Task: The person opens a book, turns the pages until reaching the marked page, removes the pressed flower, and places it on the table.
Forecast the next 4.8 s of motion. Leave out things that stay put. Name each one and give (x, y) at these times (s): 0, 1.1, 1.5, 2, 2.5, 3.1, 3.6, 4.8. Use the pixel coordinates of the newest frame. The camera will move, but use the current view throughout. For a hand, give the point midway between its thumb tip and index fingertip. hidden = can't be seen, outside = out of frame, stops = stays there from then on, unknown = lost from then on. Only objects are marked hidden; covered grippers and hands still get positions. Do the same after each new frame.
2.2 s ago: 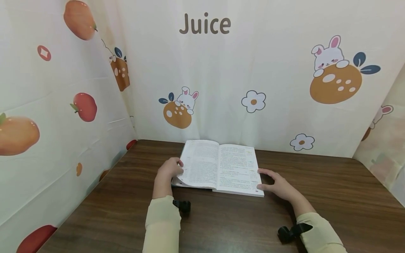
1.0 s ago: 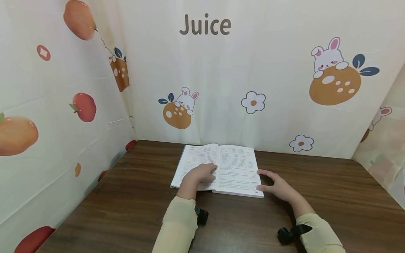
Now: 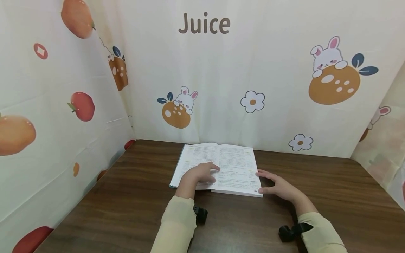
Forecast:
left hand: (218, 177) (240, 187) (237, 181) (234, 170) (217, 152) (194, 155) (178, 169) (217, 173)

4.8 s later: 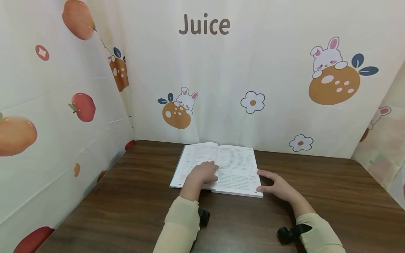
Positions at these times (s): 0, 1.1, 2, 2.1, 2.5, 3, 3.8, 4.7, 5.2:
left hand: (217, 174) (217, 172) (218, 171) (218, 171) (220, 168) (237, 174) (240, 188) (237, 167) (218, 149)

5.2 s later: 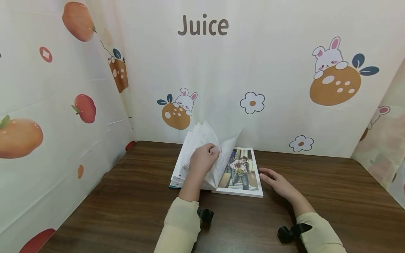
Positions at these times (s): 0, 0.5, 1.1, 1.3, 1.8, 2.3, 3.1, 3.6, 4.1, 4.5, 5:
yellow pressed flower: (240, 171) (240, 171) (240, 171) (240, 171) (240, 171) (240, 171) (266, 169) (272, 168) stops
left hand: (217, 150) (193, 153) (180, 177) (181, 179) (181, 179) (182, 179) (181, 178) (180, 177) (180, 177) (180, 172) (180, 159)
right hand: (262, 173) (259, 173) (257, 172) (253, 172) (249, 175) (248, 176) (262, 169) (284, 174) (285, 173) (260, 177) (254, 182)

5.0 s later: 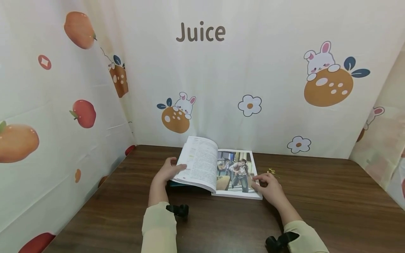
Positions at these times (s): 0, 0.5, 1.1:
paperback book: (217, 170) (225, 169) (236, 169)
left hand: (180, 162) (210, 154) (230, 176)
right hand: (253, 183) (254, 183) (265, 172)

